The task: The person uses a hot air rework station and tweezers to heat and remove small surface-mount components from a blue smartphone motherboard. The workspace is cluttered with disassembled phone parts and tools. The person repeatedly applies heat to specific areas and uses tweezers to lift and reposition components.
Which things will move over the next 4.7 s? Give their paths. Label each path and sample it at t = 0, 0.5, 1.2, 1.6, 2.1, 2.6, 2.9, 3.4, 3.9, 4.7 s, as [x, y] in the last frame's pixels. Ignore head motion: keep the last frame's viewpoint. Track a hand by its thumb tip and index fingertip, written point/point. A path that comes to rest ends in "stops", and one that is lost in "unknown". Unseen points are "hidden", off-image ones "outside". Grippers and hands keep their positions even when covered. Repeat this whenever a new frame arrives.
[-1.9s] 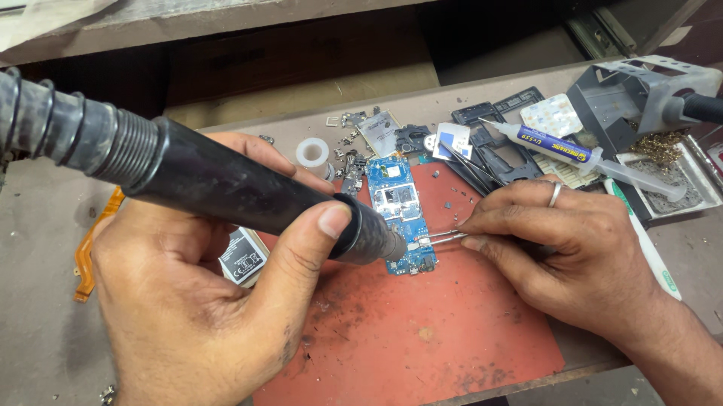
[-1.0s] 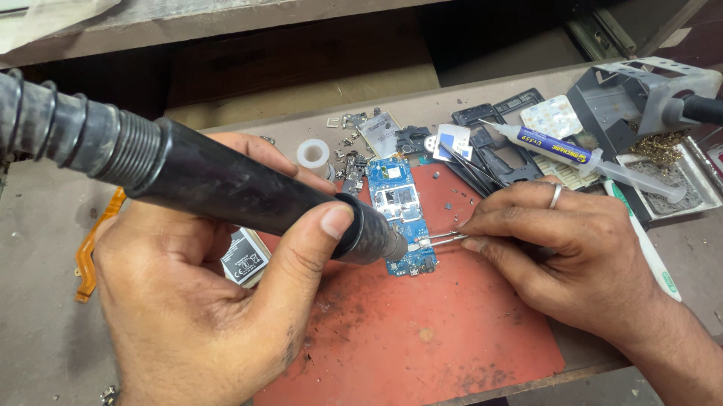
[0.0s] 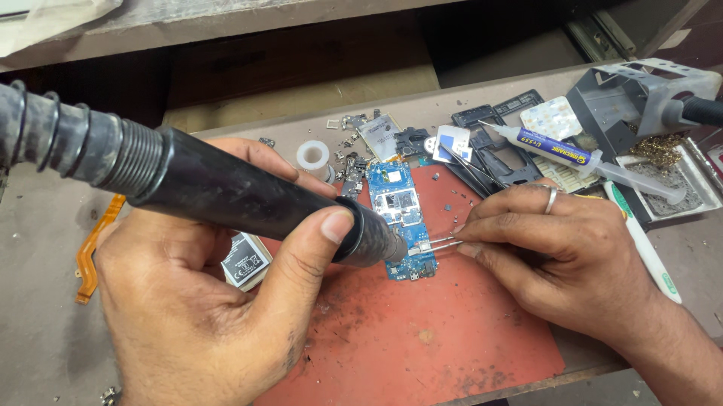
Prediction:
black hot air gun handpiece: [230, 192] [229, 192] [229, 193] [229, 193] [224, 191] [228, 186] [235, 185] [219, 189] [209, 201] [212, 206]
silver metal tweezers: [441, 244] [444, 245] [440, 241] [440, 240] [439, 240] [438, 240] [437, 240] [441, 239] [445, 236] [427, 250]
left hand: [331, 210]/[293, 166] [332, 213]/[293, 171] [329, 209]/[290, 167] [331, 210]/[294, 167] [328, 205]/[288, 161] [330, 200]/[297, 164] [337, 204]/[303, 166] [322, 206]/[277, 159] [310, 218]/[268, 174] [312, 218]/[270, 175]

